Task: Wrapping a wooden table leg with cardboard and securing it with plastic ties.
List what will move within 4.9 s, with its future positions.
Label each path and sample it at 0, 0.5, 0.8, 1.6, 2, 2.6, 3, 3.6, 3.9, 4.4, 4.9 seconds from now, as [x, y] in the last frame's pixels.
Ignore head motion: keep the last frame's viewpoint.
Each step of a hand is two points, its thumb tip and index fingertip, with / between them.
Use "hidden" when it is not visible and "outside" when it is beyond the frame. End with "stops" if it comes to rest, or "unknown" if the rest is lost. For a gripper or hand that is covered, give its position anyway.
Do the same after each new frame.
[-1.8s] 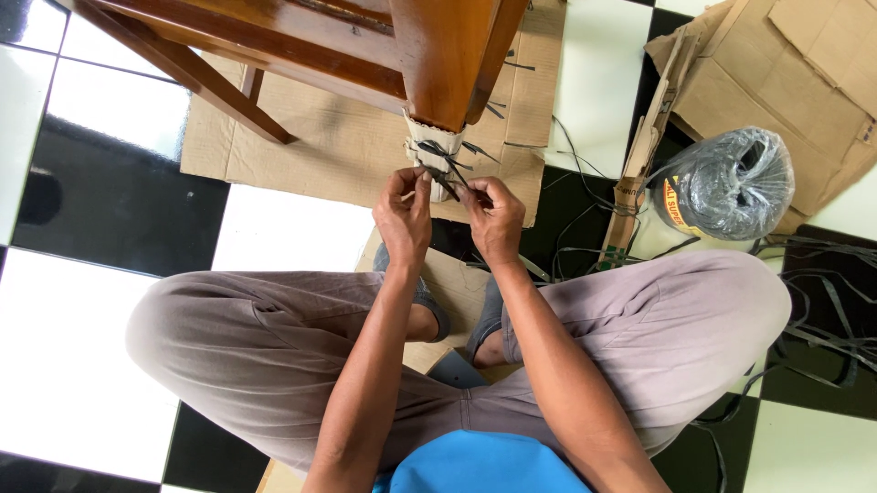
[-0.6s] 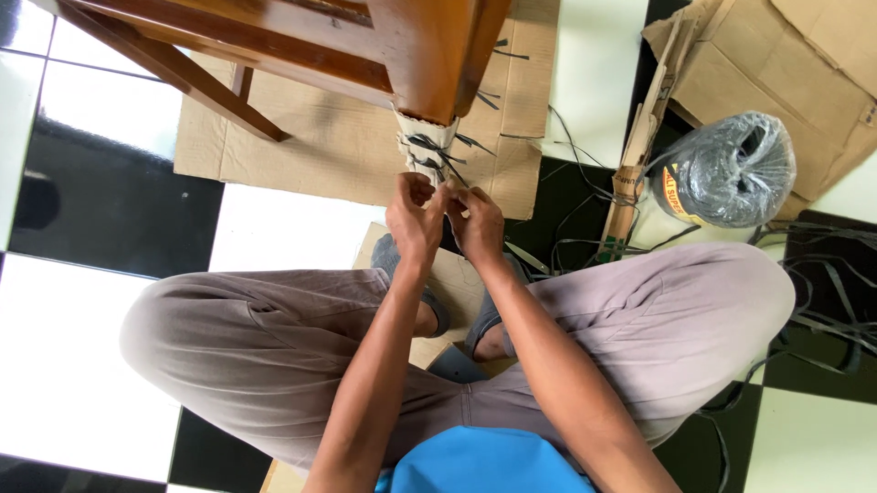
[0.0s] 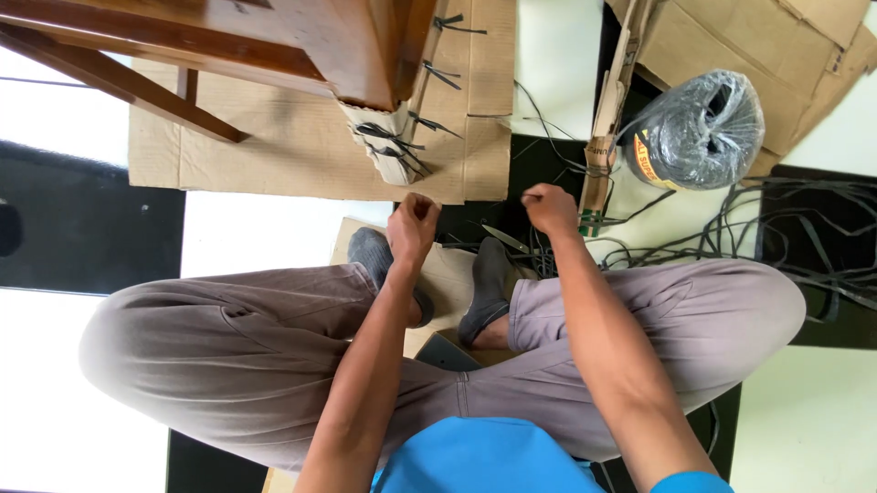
black plastic tie: hidden hidden [476, 212] [406, 162] [405, 171] [408, 183] [413, 188] stops
left hand: [438, 207]/[430, 208] [460, 226]/[455, 225] [459, 210]/[460, 209] [363, 153]/[365, 110] [363, 170]/[363, 165] [391, 188]/[391, 193] [411, 194]/[408, 199] [418, 193]/[415, 199] [418, 200]/[415, 205] [420, 199]/[417, 202] [425, 206]/[421, 203]
right hand: [527, 198]/[527, 194] [534, 211]/[537, 209] [496, 198]/[488, 183] [424, 134]/[427, 136] [430, 150]/[433, 150] [443, 174]/[441, 173] [421, 196]/[422, 194] [417, 217]/[412, 221] [421, 217]/[414, 222] [436, 205]/[431, 209] [408, 192]/[411, 186]

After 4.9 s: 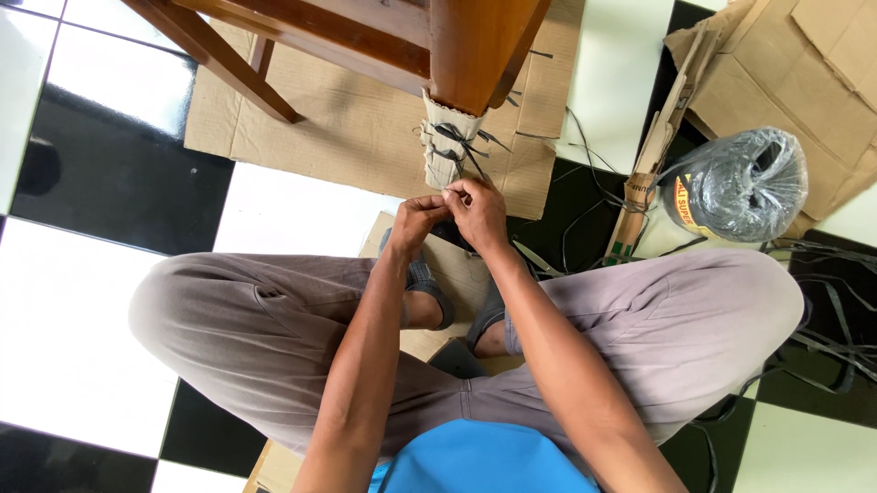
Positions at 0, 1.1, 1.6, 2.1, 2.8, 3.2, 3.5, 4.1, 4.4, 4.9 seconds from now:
left hand: [456, 208]/[453, 204] [429, 180]/[436, 182] [439, 204]/[441, 192] [431, 193]/[424, 204] [426, 193]/[421, 203] [461, 205]/[458, 211] [455, 203]/[454, 205] [444, 203]/[443, 192] [443, 191]/[445, 193] [447, 194]/[450, 198]
right hand: [444, 193]/[448, 187] [445, 188]/[449, 191] [448, 189]/[445, 188] [467, 183]/[469, 179] [483, 186]/[484, 183] [458, 206]/[452, 207] [463, 195]/[462, 194] [458, 195]/[453, 188] [459, 199]/[452, 195] [459, 192]/[457, 185]

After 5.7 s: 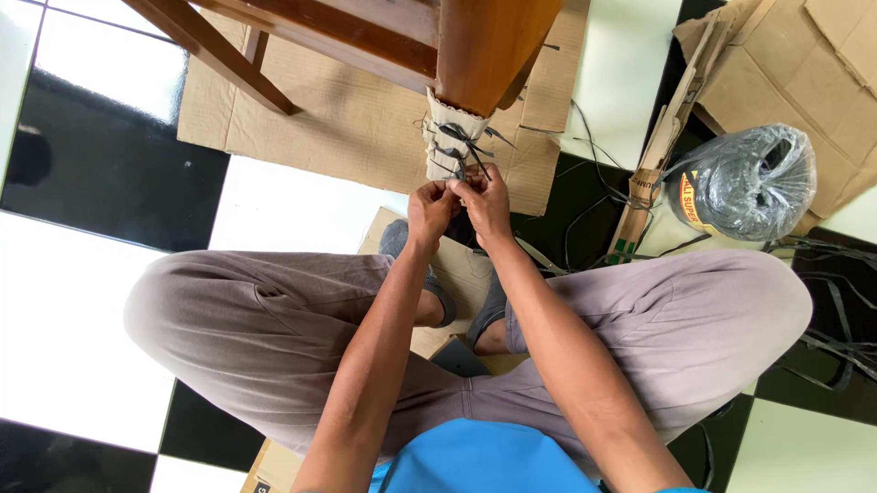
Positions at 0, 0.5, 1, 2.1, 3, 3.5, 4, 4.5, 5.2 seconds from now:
black plastic tie: hidden hidden hidden hidden hidden [495, 201] [471, 199] [441, 185] [466, 173]
left hand: [452, 185]/[454, 192] [453, 189]/[453, 184] [446, 191]/[445, 192] [465, 209]/[452, 217] [484, 224]/[488, 224] [502, 203]/[503, 207] [493, 214]/[489, 218] [449, 191]/[446, 195] [411, 150]/[403, 139]
right hand: [450, 181]/[465, 173] [468, 173]/[468, 172] [469, 164]/[472, 164] [508, 188]/[509, 187] [563, 241]/[570, 242] [499, 230]/[496, 227] [496, 233]/[494, 218] [522, 196]/[525, 196] [477, 174]/[472, 169]

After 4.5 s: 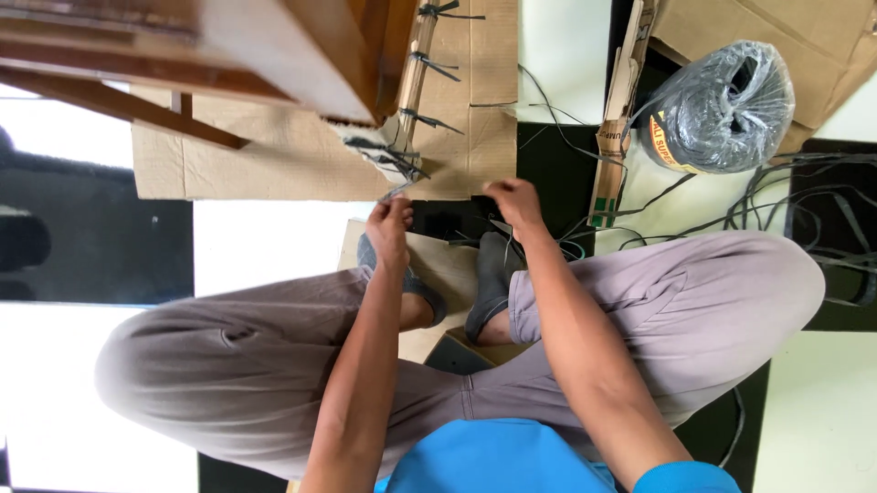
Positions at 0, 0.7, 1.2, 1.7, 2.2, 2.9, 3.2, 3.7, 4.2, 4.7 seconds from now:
black plastic tie: [396, 193] [422, 175] [418, 188] [414, 195] [412, 208] [408, 208] [413, 209] [406, 207] [405, 209] [408, 195]
left hand: [405, 197]/[403, 202] [362, 163]/[352, 153] [354, 194]/[348, 193] [400, 207]/[401, 210] [410, 217]/[409, 222] [419, 228]/[421, 228] [417, 233]/[414, 226] [412, 226]/[412, 227] [402, 220]/[403, 221] [401, 207]/[407, 205]
right hand: [486, 187]/[489, 186] [431, 174]/[426, 171] [423, 176]/[421, 181] [426, 213]/[425, 210] [416, 250]/[411, 238] [406, 213]/[409, 203] [416, 213]/[411, 208] [410, 218]/[404, 213] [410, 213]/[406, 206] [415, 206]/[416, 205]

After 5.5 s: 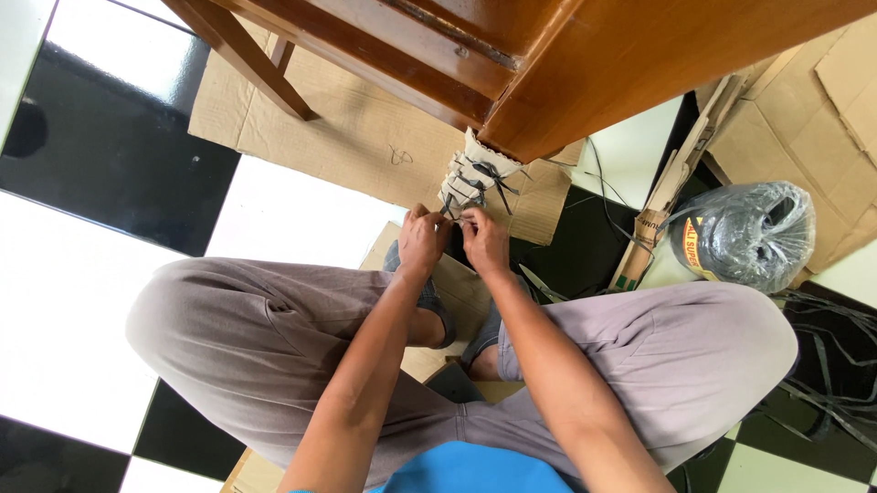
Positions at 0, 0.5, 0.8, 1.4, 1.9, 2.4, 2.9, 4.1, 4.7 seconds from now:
black plastic tie: [449, 210] [458, 209] [461, 207] [460, 208] [462, 216] [464, 212] [463, 211] [469, 209] [471, 209]
left hand: [451, 223]/[445, 224] [438, 215]/[433, 221] [446, 209]/[446, 213] [436, 209]/[431, 220] [451, 230]/[447, 231] [456, 210]/[457, 217] [455, 212]/[453, 212] [460, 223]/[464, 216] [460, 224]/[465, 217]
right hand: [462, 223]/[461, 216] [481, 211]/[484, 209] [483, 203]/[481, 207] [486, 206]/[486, 207] [463, 222]/[466, 214] [469, 217]/[465, 209] [463, 223]/[457, 217] [467, 214]/[469, 208] [470, 216]/[468, 206]

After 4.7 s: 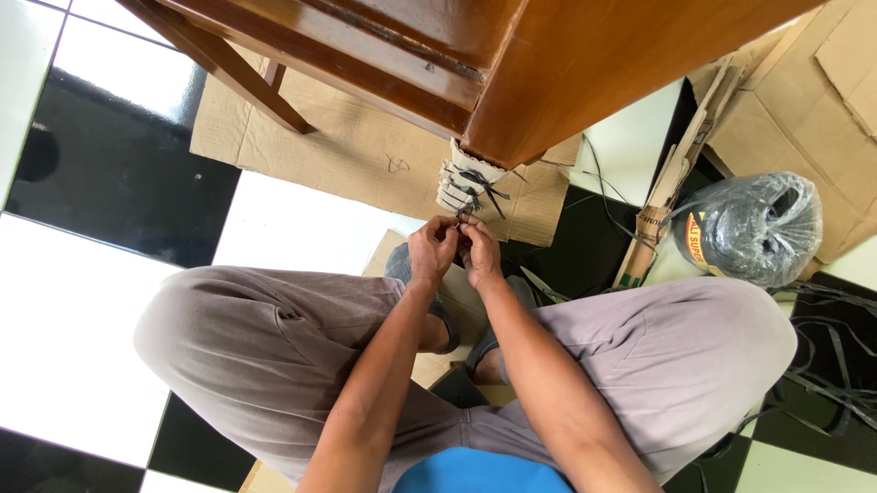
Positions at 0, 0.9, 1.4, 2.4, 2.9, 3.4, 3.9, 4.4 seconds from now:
wooden table: [452, 62] [452, 62] [452, 62] [452, 62] [452, 62] [391, 69] [374, 56] [353, 37]
flat cardboard sheet: [380, 148] [380, 148] [380, 148] [380, 148] [380, 148] [380, 148] [380, 148] [398, 141]
left hand: [453, 231]/[458, 223] [439, 202]/[438, 205] [438, 201]/[438, 204] [426, 221]/[428, 222] [322, 113]/[339, 121] outside outside [150, 65]/[157, 29]
right hand: [463, 223]/[462, 213] [478, 229]/[484, 225] [479, 240]/[478, 237] [490, 246]/[485, 239] [555, 180]/[555, 163] [491, 160]/[537, 125] [584, 129]/[589, 74] [654, 16]/outside

